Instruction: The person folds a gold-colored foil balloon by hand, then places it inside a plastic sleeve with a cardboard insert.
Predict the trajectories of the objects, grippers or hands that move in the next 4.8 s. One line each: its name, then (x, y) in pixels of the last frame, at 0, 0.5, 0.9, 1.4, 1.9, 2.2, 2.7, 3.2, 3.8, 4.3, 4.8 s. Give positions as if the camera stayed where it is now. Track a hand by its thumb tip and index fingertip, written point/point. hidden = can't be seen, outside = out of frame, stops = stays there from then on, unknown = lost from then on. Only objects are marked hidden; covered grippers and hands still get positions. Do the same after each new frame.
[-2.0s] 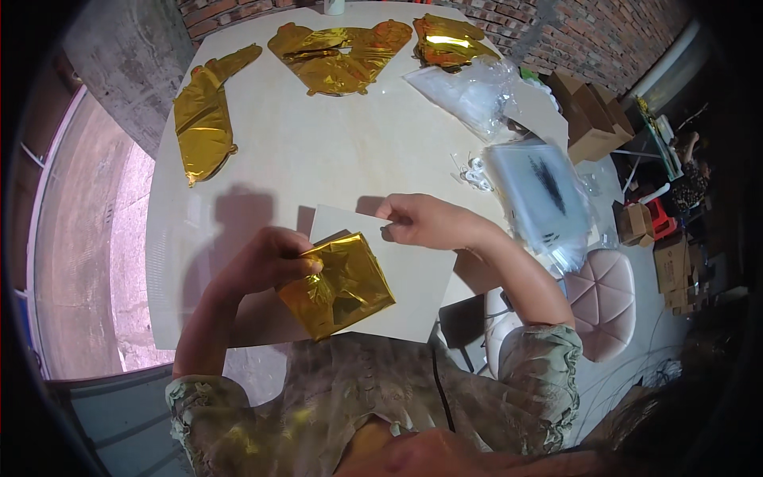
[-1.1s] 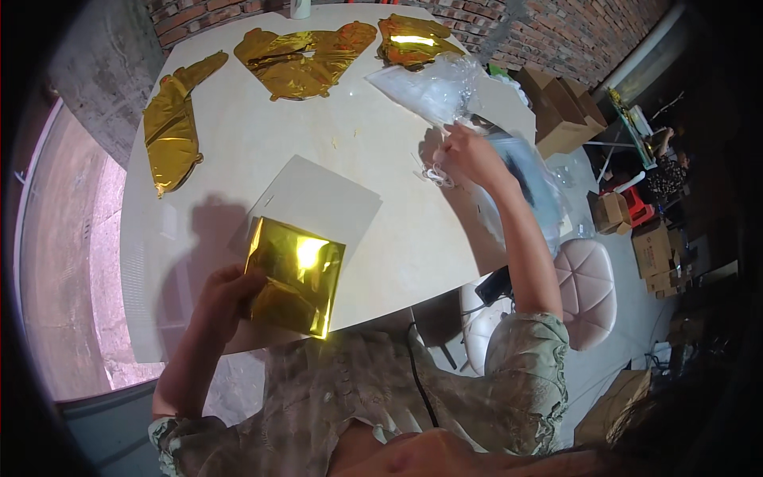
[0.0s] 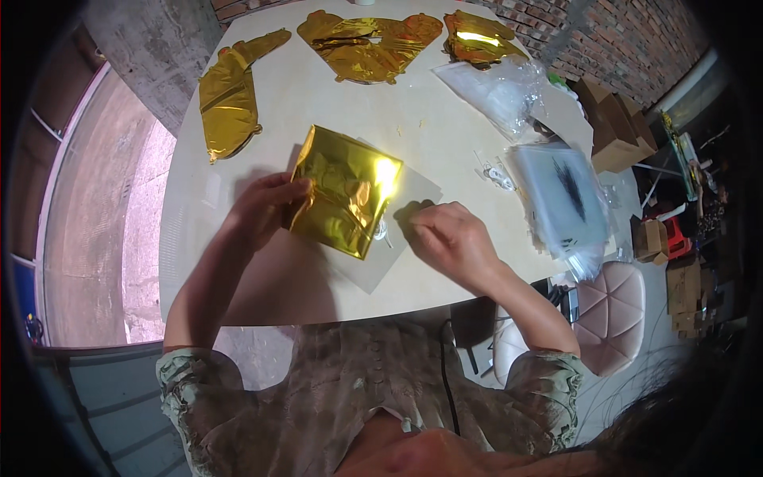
folded gold foil balloon: (343, 191) (348, 195) (351, 195) (373, 214) (372, 214) (369, 212) (361, 216) (366, 215) (374, 219) (372, 220) (366, 220)
left hand: (300, 177)/(311, 182) (311, 170)/(323, 175) (320, 169)/(324, 173) (350, 190)/(348, 192) (350, 198)/(341, 194) (349, 198)/(340, 194) (351, 210)/(340, 197) (342, 213)/(341, 181) (343, 221)/(363, 195) (345, 215)/(349, 181) (330, 207)/(310, 191)
right hand: (419, 233)/(415, 219) (389, 248)/(381, 224) (394, 241)/(380, 223) (445, 232)/(444, 224) (392, 254)/(386, 193) (367, 260)/(389, 181) unknown

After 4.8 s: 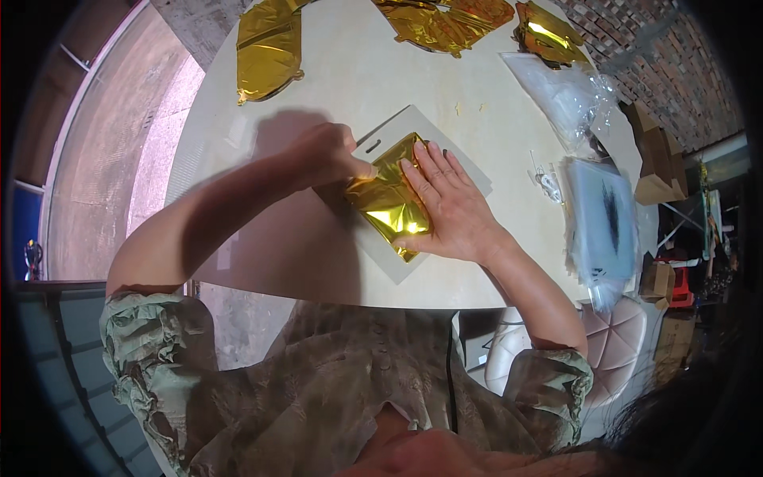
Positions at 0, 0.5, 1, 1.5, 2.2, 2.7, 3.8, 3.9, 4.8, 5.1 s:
folded gold foil balloon: (403, 197) (401, 195) (410, 194) (390, 171) (322, 139) (317, 139) (308, 137) (307, 138) (344, 146) (344, 152)
gray cardboard insert: (408, 193) (407, 193) (408, 192) (389, 174) (326, 138) (320, 139) (315, 139) (314, 140) (342, 147) (334, 154)
gray cardboard insert: hidden hidden hidden (402, 207) (401, 196) (397, 231) (541, 94) stops
clear plastic sleeve with printed text: hidden hidden hidden hidden hidden hidden (601, 217) (601, 217) (600, 218) (643, 210)
left hand: (366, 175)/(346, 153) (354, 182)/(346, 173) (408, 219)/(400, 185) (367, 190)/(362, 172) (291, 164)/(299, 150) (289, 165)/(296, 155) (281, 161)/(291, 154) (280, 163)/(287, 155) (307, 179)/(311, 165) (321, 177)/(317, 156)

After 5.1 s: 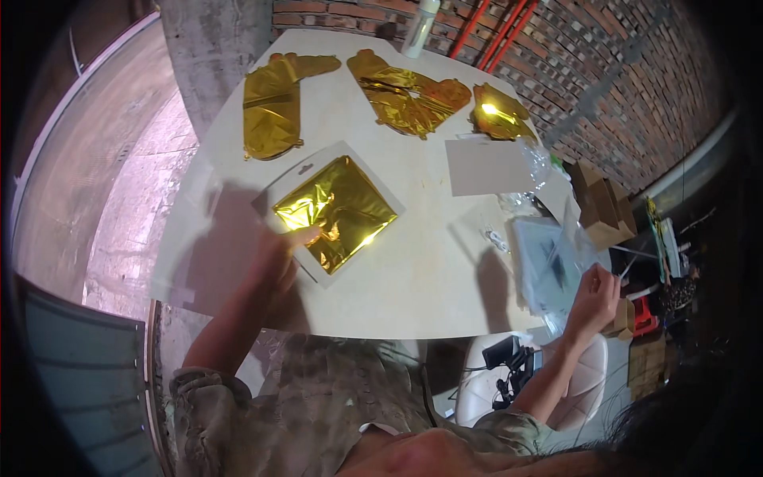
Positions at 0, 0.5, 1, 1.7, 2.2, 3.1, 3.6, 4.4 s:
folded gold foil balloon: (335, 212) (315, 264) (320, 309) (314, 293) (320, 285) (334, 281) (340, 283) (349, 280)
gray cardboard insert: (330, 212) (322, 255) (322, 303) (320, 294) (325, 286) (334, 285) (340, 288) (352, 282)
clear plastic sleeve with printed text: (578, 244) (444, 199) (375, 212) (376, 219) (381, 217) (387, 226) stops
left hand: (316, 231)/(310, 215) (280, 254)/(290, 222) (298, 285)/(305, 294) (291, 278)/(306, 271) (294, 270)/(307, 261) (310, 271)/(327, 263) (322, 273)/(330, 270) (329, 273)/(324, 271)
right hand: (591, 272)/(593, 269) (430, 234)/(429, 226) (376, 243)/(382, 243) (390, 275)/(393, 259) (402, 281)/(398, 256) (393, 284)/(395, 273) (378, 276)/(377, 264) (363, 259)/(361, 244)

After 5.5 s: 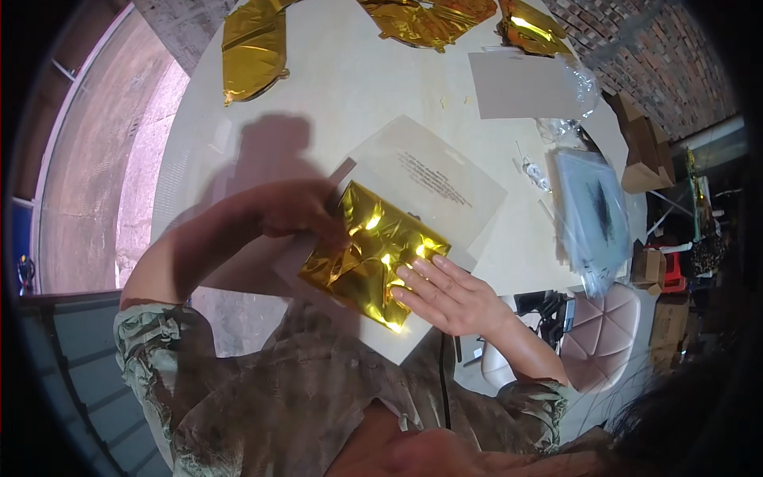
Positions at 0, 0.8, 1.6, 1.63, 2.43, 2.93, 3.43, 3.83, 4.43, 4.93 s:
folded gold foil balloon: (373, 255) (387, 235) (384, 232) (384, 232) (388, 234) (392, 235) (388, 235) (379, 237) (374, 262) (380, 249)
gray cardboard insert: (374, 260) (388, 243) (382, 244) (382, 244) (386, 242) (384, 242) (381, 244) (379, 244) (374, 267) (381, 254)
clear plastic sleeve with printed text: (423, 193) (454, 202) (452, 199) (452, 200) (453, 197) (453, 202) (454, 204) (454, 209) (453, 226) (452, 241)
left hand: (343, 246)/(358, 235) (336, 297)/(350, 278) (363, 329)/(372, 269) (364, 334)/(377, 270) (362, 326)/(375, 273) (374, 308)/(393, 249) (367, 300)/(370, 240) (312, 262)/(305, 241) (323, 307)/(342, 302) (353, 264)/(353, 259)
right hand: (420, 298)/(395, 288) (419, 289)/(401, 263) (418, 291)/(399, 265) (418, 291)/(399, 265) (430, 281)/(414, 216) (423, 290)/(410, 220) (413, 300)/(395, 236) (412, 293)/(397, 233) (412, 313)/(393, 257) (444, 299)/(433, 198)

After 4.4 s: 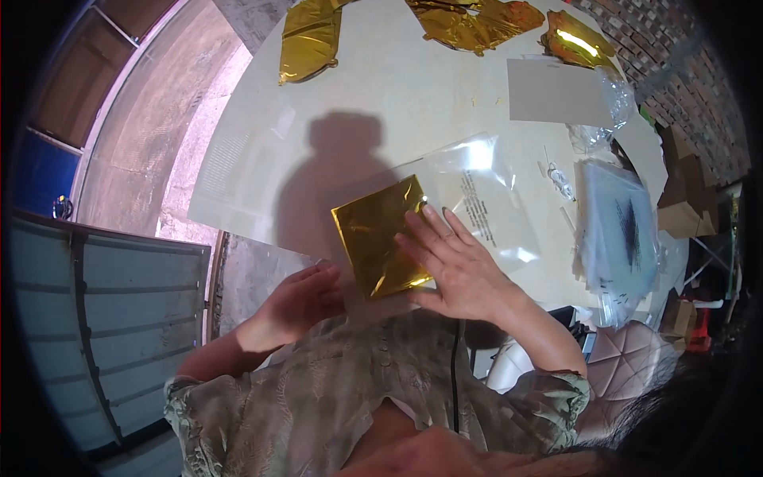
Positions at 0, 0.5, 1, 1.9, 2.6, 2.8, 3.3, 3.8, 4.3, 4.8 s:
folded gold foil balloon: (385, 236) (395, 227) (407, 214) (429, 216) (444, 222) (445, 221) (452, 224) (414, 188) stops
gray cardboard insert: (384, 241) (394, 232) (404, 218) (435, 221) (446, 226) (448, 224) (451, 225) (417, 193) (415, 187) (415, 187)
clear plastic sleeve with printed text: (466, 215) (462, 229) (465, 226) (467, 225) (458, 227) (456, 224) (460, 223) (416, 189) (414, 182) (414, 182)
left hand: (328, 267)/(349, 269) (364, 233)/(368, 232) (374, 215)/(374, 217) (392, 218)/(390, 217) (411, 228)/(391, 209) (415, 226)/(395, 210) (399, 232)/(410, 234) (383, 262)/(395, 254) (386, 256)/(400, 246) (367, 281)/(383, 262)
right hand: (413, 294)/(403, 235) (447, 288)/(447, 183) (437, 281)/(448, 178) (429, 274)/(447, 174) (414, 274)/(428, 173) (414, 273)/(423, 170) (400, 280)/(428, 215) (426, 254)/(428, 235) (418, 245)/(422, 238) (420, 244)/(421, 233)

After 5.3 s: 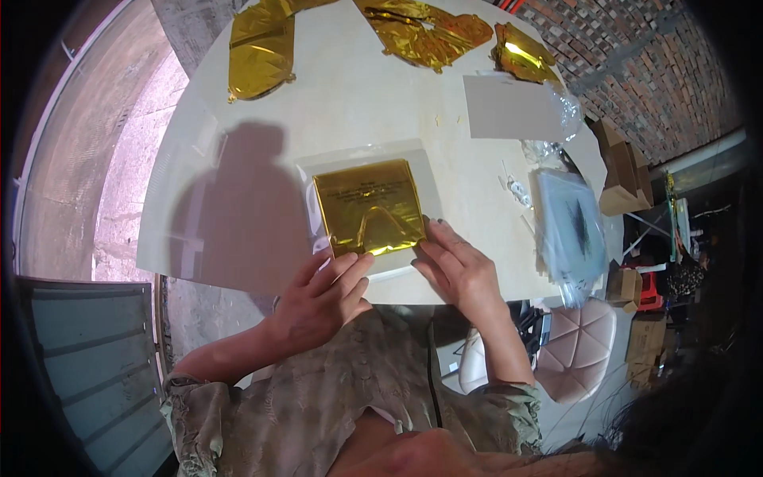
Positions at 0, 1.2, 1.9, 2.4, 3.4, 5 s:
folded gold foil balloon: (370, 209) (372, 200) (383, 206) (387, 212) (394, 207) (394, 207)
gray cardboard insert: (373, 212) (373, 205) (385, 211) (388, 216) (397, 213) (397, 213)
clear plastic sleeve with printed text: (372, 207) (373, 205) (385, 210) (388, 216) (397, 213) (397, 213)
left hand: (360, 308)/(362, 281) (338, 231)/(325, 189) (336, 148)/(327, 146) (369, 158)/(360, 156) (373, 309)/(390, 289) (373, 302)/(388, 291)
right hand: (423, 263)/(427, 243) (446, 235)/(442, 217) (388, 150)/(390, 153) (395, 161)/(402, 158) (411, 282)/(404, 268) (521, 194)/(522, 193)

